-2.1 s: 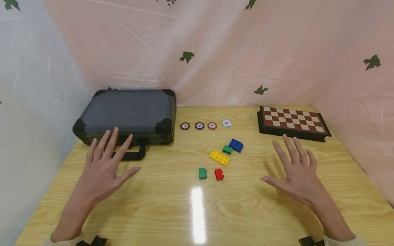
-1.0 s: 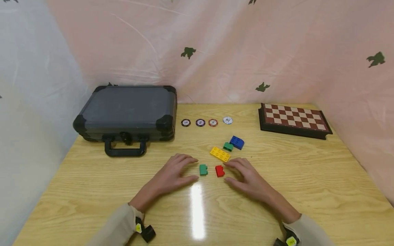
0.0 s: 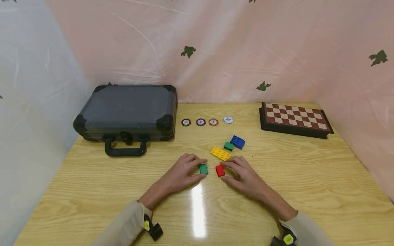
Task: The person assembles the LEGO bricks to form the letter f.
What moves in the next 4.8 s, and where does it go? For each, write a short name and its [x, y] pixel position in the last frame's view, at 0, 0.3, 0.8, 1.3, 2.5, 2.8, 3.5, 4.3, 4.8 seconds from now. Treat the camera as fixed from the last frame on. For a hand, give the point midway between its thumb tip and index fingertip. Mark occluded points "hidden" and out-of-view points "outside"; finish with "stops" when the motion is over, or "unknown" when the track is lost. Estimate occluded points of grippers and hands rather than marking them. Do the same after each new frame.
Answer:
small red LEGO brick: [220, 171] [220, 172] [221, 172] [221, 170] [210, 169] stops
right hand: [222, 171] [221, 172] [222, 173] [222, 172] [210, 170] [209, 170] stops

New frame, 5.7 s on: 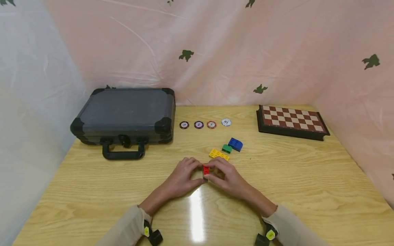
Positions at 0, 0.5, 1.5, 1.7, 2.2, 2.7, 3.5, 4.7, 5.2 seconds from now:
long yellow LEGO brick: [219, 154] [219, 154] [219, 154] [219, 154] [219, 154] [219, 156] [219, 156] [214, 157] [210, 163]
right hand: [206, 171] [205, 171] [215, 163] [222, 159] [224, 159] [224, 160] [224, 159] [219, 160] [216, 165]

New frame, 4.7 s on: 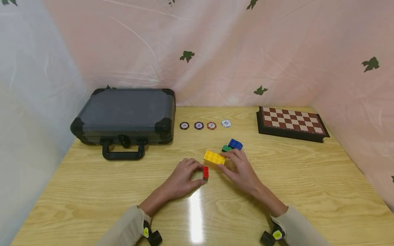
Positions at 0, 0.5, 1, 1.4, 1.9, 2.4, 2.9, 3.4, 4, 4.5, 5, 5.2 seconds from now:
long yellow LEGO brick: [214, 158] [210, 164] [209, 168] stops
right hand: [219, 161] [216, 166] [215, 171] [214, 172] [214, 171] [214, 172] [213, 172] [212, 172] [214, 171] [229, 153] stops

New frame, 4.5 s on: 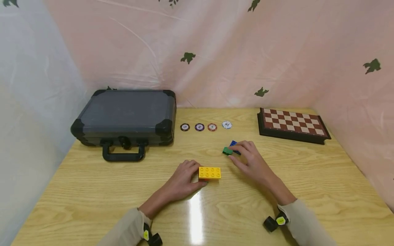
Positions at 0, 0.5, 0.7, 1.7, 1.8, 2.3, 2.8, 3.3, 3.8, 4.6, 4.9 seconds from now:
small green LEGO brick: [227, 151] [227, 151] [227, 151] [224, 153] [224, 153] [224, 156] [223, 157] [221, 159] [218, 162] [210, 170] [209, 170]
right hand: [230, 154] [230, 153] [229, 153] [223, 153] [223, 153] [223, 157] [222, 159] [220, 162] [216, 163] [208, 171] [207, 171]

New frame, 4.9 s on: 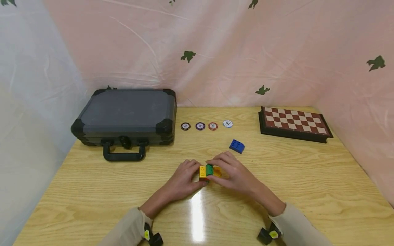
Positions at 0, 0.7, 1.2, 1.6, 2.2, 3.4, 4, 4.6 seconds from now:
right hand: [208, 170] [207, 168] [208, 169] [207, 169] [206, 170] [208, 168] [234, 147] [241, 146]

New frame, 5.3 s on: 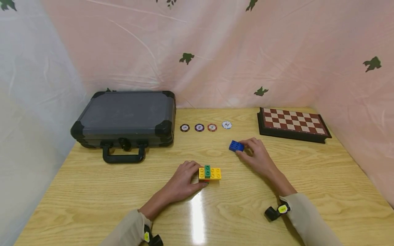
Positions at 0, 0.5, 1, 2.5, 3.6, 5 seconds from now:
blue LEGO brick: [236, 146] [232, 147] [225, 154] [214, 167] stops
right hand: [239, 147] [235, 149] [228, 156] [217, 168] stops

